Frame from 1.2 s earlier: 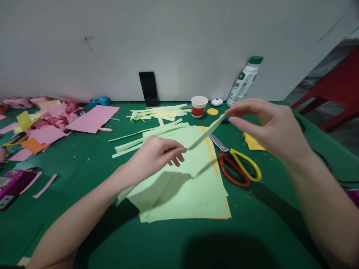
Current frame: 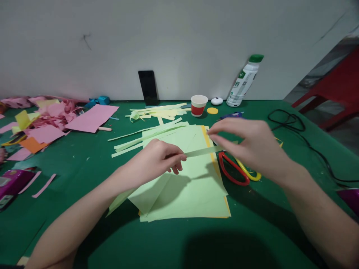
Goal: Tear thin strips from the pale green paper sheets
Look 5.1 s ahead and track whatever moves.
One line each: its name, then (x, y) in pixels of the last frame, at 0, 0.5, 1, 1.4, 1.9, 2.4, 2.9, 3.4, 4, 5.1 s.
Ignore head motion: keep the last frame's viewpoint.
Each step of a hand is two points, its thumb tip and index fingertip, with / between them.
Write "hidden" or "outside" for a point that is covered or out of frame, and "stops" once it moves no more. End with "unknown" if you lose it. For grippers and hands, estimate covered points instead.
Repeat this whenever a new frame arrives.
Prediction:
long pale green paper strip: (190, 155) (191, 162) (190, 156) (184, 147) (191, 161) (190, 166) (192, 163) (189, 154) (188, 153) (194, 152)
left hand: (187, 157)/(185, 169) (191, 164)/(189, 178) (188, 160)/(186, 174) (180, 152)/(178, 163) (188, 165)/(186, 178) (191, 169)/(188, 179) (190, 165)/(187, 178) (184, 159)/(184, 170) (182, 157)/(182, 166) (192, 157)/(189, 168)
right hand: (214, 136)/(210, 139) (194, 162)/(193, 166) (212, 150)/(213, 155) (232, 124)/(233, 127) (204, 154)/(198, 155) (195, 167)/(192, 174) (195, 162)/(193, 168) (213, 147)/(215, 152) (213, 138)/(207, 131) (201, 150)/(199, 156)

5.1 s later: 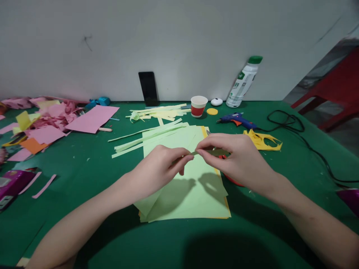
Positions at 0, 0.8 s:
long pale green paper strip: (194, 153) (190, 146)
left hand: (191, 158)/(189, 168) (184, 152)/(178, 159)
right hand: (201, 151)/(199, 157) (230, 124)/(227, 130)

